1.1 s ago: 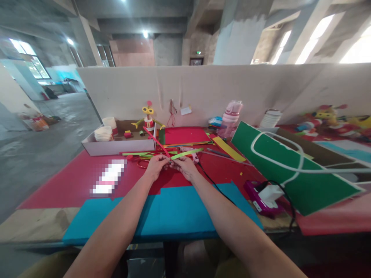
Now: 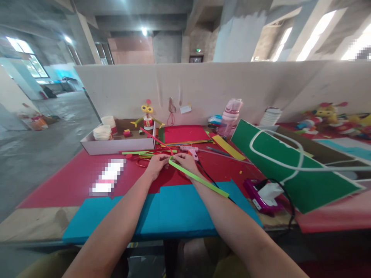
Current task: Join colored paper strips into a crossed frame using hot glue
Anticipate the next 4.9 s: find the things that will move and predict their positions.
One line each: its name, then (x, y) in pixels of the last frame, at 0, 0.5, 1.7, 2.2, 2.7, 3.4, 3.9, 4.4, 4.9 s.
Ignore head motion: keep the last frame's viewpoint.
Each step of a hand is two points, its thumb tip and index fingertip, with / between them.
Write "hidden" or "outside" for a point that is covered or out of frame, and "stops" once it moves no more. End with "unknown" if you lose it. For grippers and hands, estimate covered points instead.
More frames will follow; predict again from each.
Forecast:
red paper strip: (158, 141) (166, 141) (178, 149) (183, 141) (189, 150) (198, 163) (189, 158) (178, 169) (155, 139)
lime green paper strip: (198, 178) (188, 171) (149, 141) (158, 140) (160, 140) (182, 136) (180, 142) (179, 147) (189, 148)

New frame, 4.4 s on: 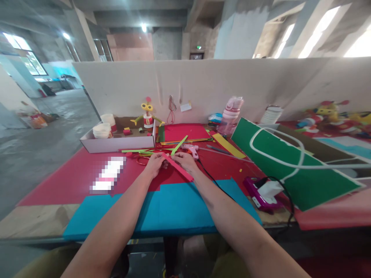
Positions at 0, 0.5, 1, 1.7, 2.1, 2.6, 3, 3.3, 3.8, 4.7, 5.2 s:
red paper strip: (178, 168) (155, 137) (160, 141) (167, 145) (167, 145) (179, 145) (177, 146) (179, 146) (188, 139) (197, 146) (159, 178)
lime green paper strip: (179, 145) (189, 146) (191, 144) (197, 152) (198, 185) (148, 157) (136, 152) (145, 138) (154, 142) stops

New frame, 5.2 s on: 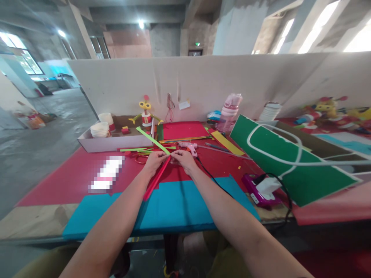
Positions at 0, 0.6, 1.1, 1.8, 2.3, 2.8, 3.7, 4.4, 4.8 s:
red paper strip: (158, 177) (146, 156) (142, 153) (141, 144) (140, 144) (140, 144) (143, 142) (172, 144) (176, 146)
lime green paper strip: (153, 140) (157, 138) (157, 137) (178, 140) (174, 144) (182, 146) (173, 194) (135, 151) (143, 140)
right hand: (170, 153)/(172, 155) (170, 153)/(172, 154) (170, 152)/(172, 154) (175, 147)/(175, 148) (171, 151)/(174, 153) (171, 154)/(173, 154) stops

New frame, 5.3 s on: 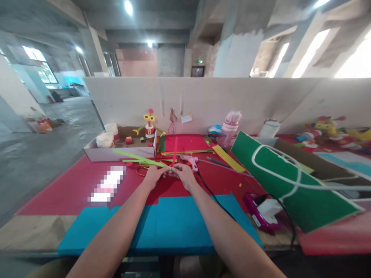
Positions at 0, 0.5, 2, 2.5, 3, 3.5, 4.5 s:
red paper strip: (174, 157) (177, 154) (185, 151) (186, 161) (186, 170) (168, 193) (147, 157)
lime green paper strip: (142, 159) (158, 159) (165, 146) (165, 148) (166, 148) (177, 144) (184, 146)
left hand: (170, 166)/(169, 169) (175, 165)/(174, 168) (174, 165)/(173, 168) (174, 167)/(173, 169) (174, 166)/(174, 169) (177, 166)/(176, 165) (171, 162)/(172, 167)

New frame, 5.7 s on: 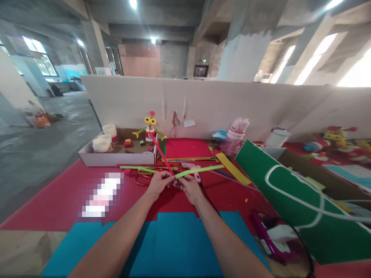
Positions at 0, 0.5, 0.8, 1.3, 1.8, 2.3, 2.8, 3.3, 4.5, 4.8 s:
red paper strip: (163, 155) (165, 154) (172, 152) (182, 150) (187, 150) (194, 154) (189, 166) (202, 168) (147, 176) (147, 177)
lime green paper strip: (198, 170) (150, 213) (146, 184) (144, 171) (151, 168) (157, 160) (166, 158) (170, 165) (177, 164) (177, 164)

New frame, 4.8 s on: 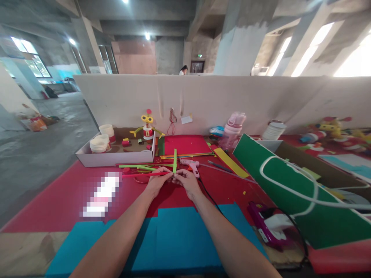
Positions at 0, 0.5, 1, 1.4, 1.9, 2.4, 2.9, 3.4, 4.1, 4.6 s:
red paper strip: (146, 175) (156, 162) (162, 153) (168, 155) (169, 155) (178, 158) (179, 162) (182, 159) (196, 164) (200, 170)
lime green paper strip: (175, 161) (185, 157) (196, 159) (195, 161) (199, 197) (148, 170) (146, 175) (149, 160) (163, 152) (163, 152)

